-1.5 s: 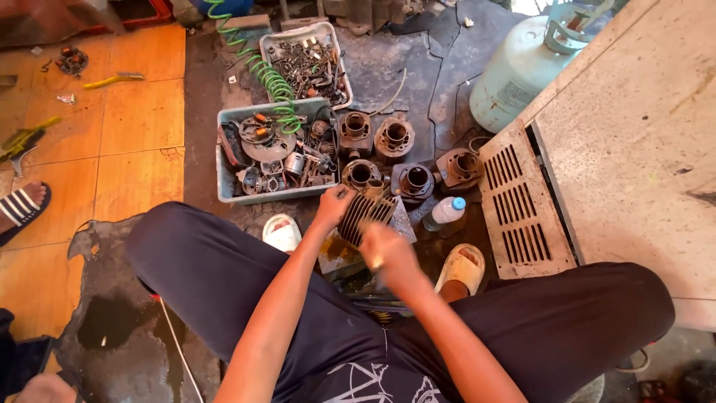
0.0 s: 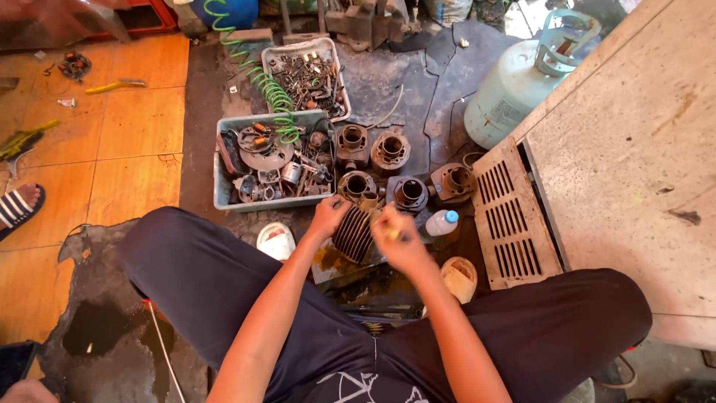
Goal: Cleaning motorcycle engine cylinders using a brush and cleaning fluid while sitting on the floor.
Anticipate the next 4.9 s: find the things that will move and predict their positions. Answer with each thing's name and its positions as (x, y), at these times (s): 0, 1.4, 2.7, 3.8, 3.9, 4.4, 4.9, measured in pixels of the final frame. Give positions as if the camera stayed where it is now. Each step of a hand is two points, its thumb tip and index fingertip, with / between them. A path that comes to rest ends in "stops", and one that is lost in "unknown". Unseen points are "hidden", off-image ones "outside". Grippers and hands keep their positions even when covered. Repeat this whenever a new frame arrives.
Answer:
yellow-handled paintbrush: (392, 232) (411, 218) (411, 243) (426, 231) (419, 236) (416, 231) (430, 244)
right hand: (378, 226)/(377, 227) (400, 204)/(396, 214) (392, 237)/(390, 239) (418, 215)/(414, 219) (403, 224)/(403, 231) (404, 220)/(400, 229) (420, 224)/(409, 230)

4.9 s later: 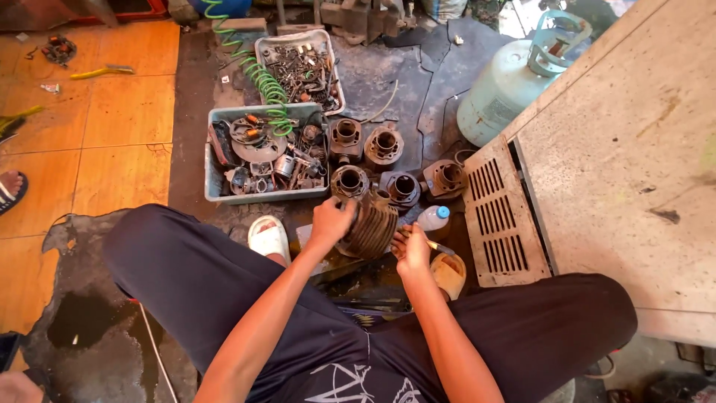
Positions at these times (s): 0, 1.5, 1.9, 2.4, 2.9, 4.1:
finned metal engine cylinder: (368, 227) (355, 220) (356, 218) (360, 226) stops
yellow-handled paintbrush: (427, 242) (391, 240) (399, 234) (398, 242) (359, 279) (335, 267)
left hand: (354, 201)/(342, 205) (362, 199)/(360, 207) (358, 199)/(356, 207) (373, 216)/(363, 212) (370, 209)/(362, 207) (341, 206)/(332, 210)
right hand: (418, 222)/(407, 227) (373, 241)/(379, 245) (375, 235)/(379, 232) (374, 233)/(381, 230) (341, 270)/(349, 270) (328, 264)/(333, 261)

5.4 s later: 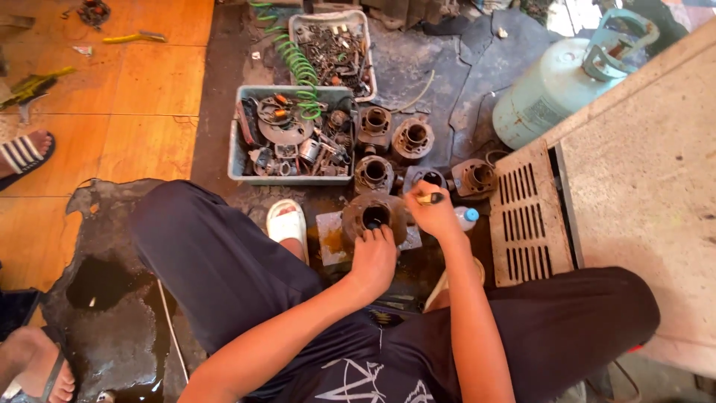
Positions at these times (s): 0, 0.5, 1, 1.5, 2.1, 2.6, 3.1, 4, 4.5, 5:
finned metal engine cylinder: (375, 218) (370, 216) (370, 218) (365, 218) (369, 218) (367, 219) (368, 220) (363, 228) (367, 215) (368, 218)
yellow-handled paintbrush: (426, 199) (430, 209) (405, 186) (365, 180) (359, 173) (371, 174) (350, 178) (336, 207) (388, 239) (384, 240)
left hand: (388, 254)/(382, 226) (373, 237)/(375, 230) (392, 257)/(379, 227) (398, 274)/(390, 227) (396, 279)/(395, 237) (381, 265)/(395, 234) (379, 270)/(396, 234) (383, 285)/(400, 241) (367, 198)/(365, 186) (367, 206)/(366, 200)
right hand: (411, 194)/(408, 196) (412, 209)/(412, 212) (397, 182)/(395, 190) (357, 184)/(358, 188) (352, 182)/(355, 186) (366, 183)/(369, 188) (351, 191)/(360, 196) (334, 212)/(342, 214) (364, 232)/(366, 231) (384, 239)/(387, 233)

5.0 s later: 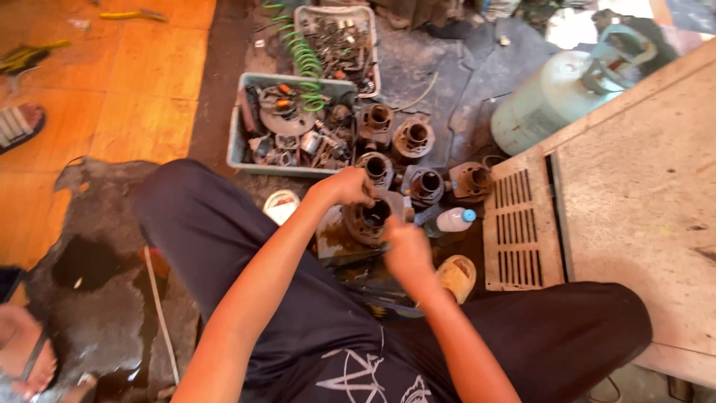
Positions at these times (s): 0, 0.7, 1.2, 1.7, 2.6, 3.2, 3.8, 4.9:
yellow-handled paintbrush: (388, 240) (392, 248) (376, 256) (370, 267) (387, 224) (389, 206) (386, 198) (386, 209)
left hand: (373, 204)/(373, 198) (372, 203)/(372, 197) (371, 205)/(371, 199) (372, 205)/(372, 201) (359, 201)/(367, 198) (359, 211)/(371, 199) (366, 236)/(377, 194) (369, 239)/(376, 190)
right hand: (389, 238)/(392, 233) (381, 242)/(383, 249) (369, 242)/(374, 248) (359, 241)/(366, 246) (375, 212)/(375, 215) (379, 199)/(385, 208) (382, 201)/(387, 193) (379, 210)/(389, 213)

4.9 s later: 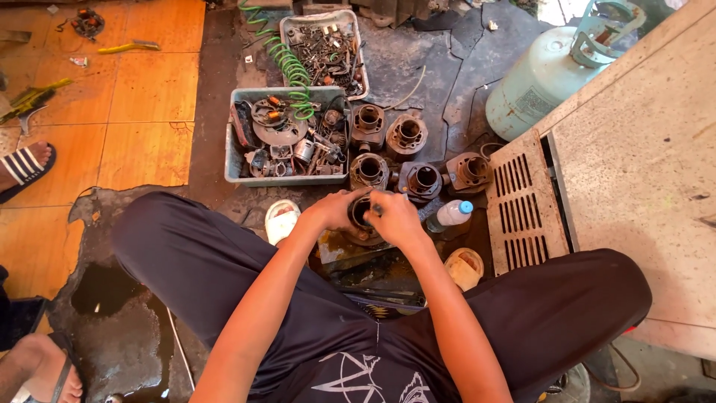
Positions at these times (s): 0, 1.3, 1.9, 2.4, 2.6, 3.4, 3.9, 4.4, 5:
yellow-handled paintbrush: (375, 209) (379, 206) (400, 226) (424, 209) (427, 210) (420, 210) (423, 221) (440, 210) (438, 211)
left hand: (365, 240)/(368, 191) (366, 240)/(370, 189) (366, 239)/(370, 188) (367, 238)/(371, 186) (367, 238)/(371, 186) (385, 222)/(384, 196) (382, 213)/(378, 197) stops
right hand: (368, 211)/(378, 213) (374, 205)/(377, 212) (391, 231)/(395, 241) (414, 207)/(411, 204) (412, 211)/(412, 216) (413, 204)/(412, 209) (415, 216)/(413, 221) (440, 202)/(433, 203) (437, 201)/(431, 202)

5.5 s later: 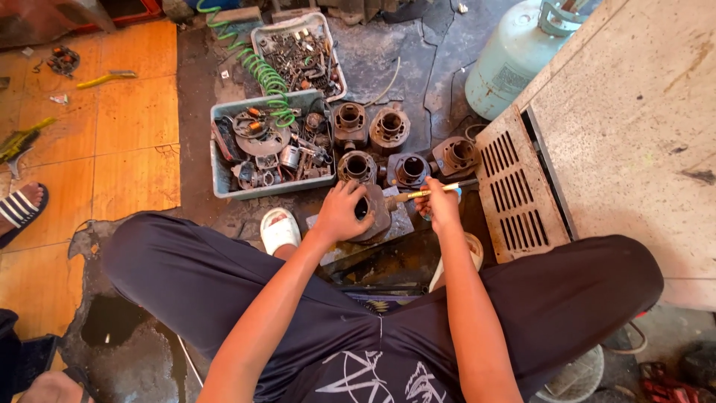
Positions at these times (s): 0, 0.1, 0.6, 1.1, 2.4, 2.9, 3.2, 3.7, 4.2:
yellow-handled paintbrush: (431, 191) (425, 193) (426, 191) (428, 191) (424, 213) (419, 186) (425, 189) (430, 192) (420, 188)
right hand: (429, 179)/(423, 188) (416, 182)/(419, 195) (415, 179)/(418, 191) (421, 179)/(422, 193) (407, 204)/(410, 209) (409, 176)/(408, 184) (417, 179)/(415, 187) (424, 183)/(419, 190) (405, 178)/(402, 187)

